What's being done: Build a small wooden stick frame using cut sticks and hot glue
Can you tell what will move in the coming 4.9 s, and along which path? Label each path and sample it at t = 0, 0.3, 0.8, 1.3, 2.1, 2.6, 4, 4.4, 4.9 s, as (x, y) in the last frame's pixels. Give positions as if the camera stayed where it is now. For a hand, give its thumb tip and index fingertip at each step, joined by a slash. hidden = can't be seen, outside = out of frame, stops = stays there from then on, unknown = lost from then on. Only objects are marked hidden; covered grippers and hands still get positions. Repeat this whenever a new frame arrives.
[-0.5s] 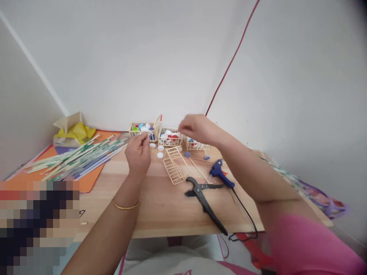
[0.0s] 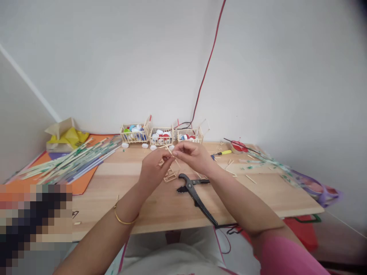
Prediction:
ladder-like wooden stick frame: (170, 173) (170, 173) (170, 173) (170, 173) (170, 173) (170, 173) (167, 161) stops
short cut wooden stick: (171, 153) (196, 154) (214, 163) (213, 167) (187, 175) hidden hidden hidden hidden
left hand: (172, 157)/(170, 159) (147, 150)/(149, 150) (146, 150)/(146, 154) (141, 131)/(142, 129) (181, 179)/(181, 181) (162, 158)/(162, 162) (167, 157)/(164, 167) stops
right hand: (175, 152)/(175, 155) (201, 148)/(200, 152) (220, 158)/(218, 162) (220, 167)/(218, 166) (191, 177)/(187, 177) (173, 157)/(172, 158) (171, 157)/(173, 159) (170, 157)/(173, 160) (176, 154)/(176, 158)

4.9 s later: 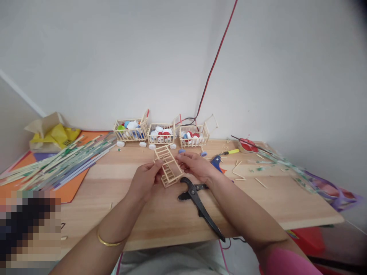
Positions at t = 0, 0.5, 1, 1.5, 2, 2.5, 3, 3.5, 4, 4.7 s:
ladder-like wooden stick frame: (168, 166) (168, 166) (170, 167) (170, 167) (169, 167) (168, 167) (165, 173) (165, 173) (165, 174) (151, 161)
blue hot glue gun: (217, 163) (217, 163) (217, 163) (217, 167) (248, 164) (193, 152) (170, 160) (172, 161) (170, 162) hidden
short cut wooden stick: hidden (201, 168) (239, 178) hidden hidden hidden hidden hidden hidden hidden
left hand: (165, 160)/(164, 171) (161, 160)/(163, 169) (167, 161)/(167, 163) (168, 160)/(169, 159) (166, 160)/(166, 163) (167, 164)/(163, 170) (168, 167)/(163, 172) (168, 167)/(165, 171) (168, 166)/(164, 172) (155, 156)/(149, 164)
right hand: (177, 156)/(178, 161) (198, 161)/(201, 171) (246, 179)/(244, 186) (220, 175)/(223, 168) (238, 169)/(242, 168) (189, 163)/(189, 160) (174, 167)/(175, 165) stops

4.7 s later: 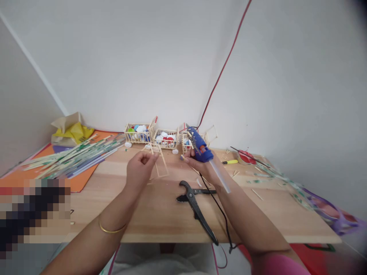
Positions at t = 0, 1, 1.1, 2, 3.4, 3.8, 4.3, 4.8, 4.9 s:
ladder-like wooden stick frame: (157, 160) (168, 178) stops
blue hot glue gun: hidden (204, 167) (202, 169) (214, 207) (216, 208) (223, 202) (220, 208) stops
short cut wooden stick: hidden hidden (161, 174) (176, 179) (178, 181) (176, 177) (178, 185) stops
left hand: (160, 156)/(154, 164) (159, 173)/(155, 171) (166, 181)/(162, 174) (174, 179)/(174, 180) (177, 179)/(176, 181) (180, 183)/(178, 173) (181, 186)/(186, 185) stops

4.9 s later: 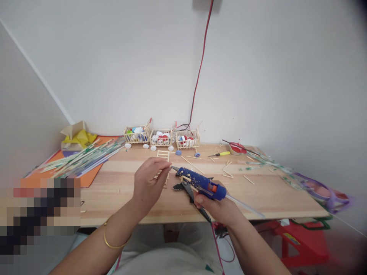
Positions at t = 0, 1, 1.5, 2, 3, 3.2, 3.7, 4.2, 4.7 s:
blue hot glue gun: (202, 184) (215, 171) (207, 165) stops
short cut wooden stick: (166, 168) (158, 159) (162, 162) (159, 159) (159, 164) (159, 164) (159, 163) (162, 163) (162, 162)
left hand: (168, 168)/(172, 166) (163, 163)/(160, 163) (165, 166)/(162, 163) (152, 158)/(151, 163) (157, 163)/(158, 166) (157, 164)/(158, 164) (158, 160)/(157, 168) stops
right hand: (193, 197)/(199, 202) (216, 176)/(221, 172) (167, 164)/(165, 165) (163, 159)/(163, 161) (164, 162)/(164, 165) (163, 162)/(164, 165) (162, 162)/(163, 165) (170, 165)/(172, 169) (165, 163)/(166, 166)

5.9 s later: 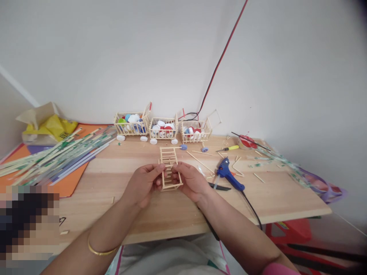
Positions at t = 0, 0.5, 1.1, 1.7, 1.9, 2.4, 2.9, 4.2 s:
left hand: (168, 166)/(166, 174) (167, 165)/(167, 171) (167, 164)/(167, 173) (156, 159)/(169, 169) (147, 157)/(169, 168) (153, 158)/(158, 165) (146, 158)/(143, 163) (172, 186)/(170, 187)
right hand: (173, 167)/(175, 169) (184, 164)/(185, 159) (170, 164)/(167, 166) (170, 164)/(168, 165) (171, 164)/(168, 165) (187, 155)/(183, 153) (220, 163)/(222, 166) (222, 178)/(219, 180)

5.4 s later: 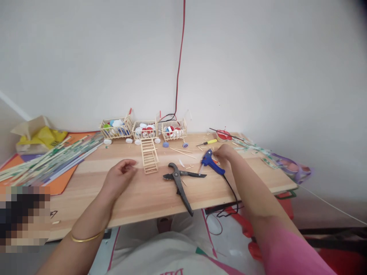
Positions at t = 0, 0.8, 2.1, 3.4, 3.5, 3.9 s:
thin wooden stick: hidden (192, 150) hidden (155, 147) (152, 148) (149, 152)
left hand: (138, 169)/(135, 163) (131, 164)/(133, 173) (167, 185)/(174, 177) (133, 153)/(135, 155) (136, 152)/(137, 157) (141, 153)/(139, 162)
right hand: (213, 150)/(216, 150) (200, 157)/(197, 154) (240, 138)/(240, 141) (158, 146)/(154, 148) (155, 148)/(151, 150) (152, 152)/(149, 154)

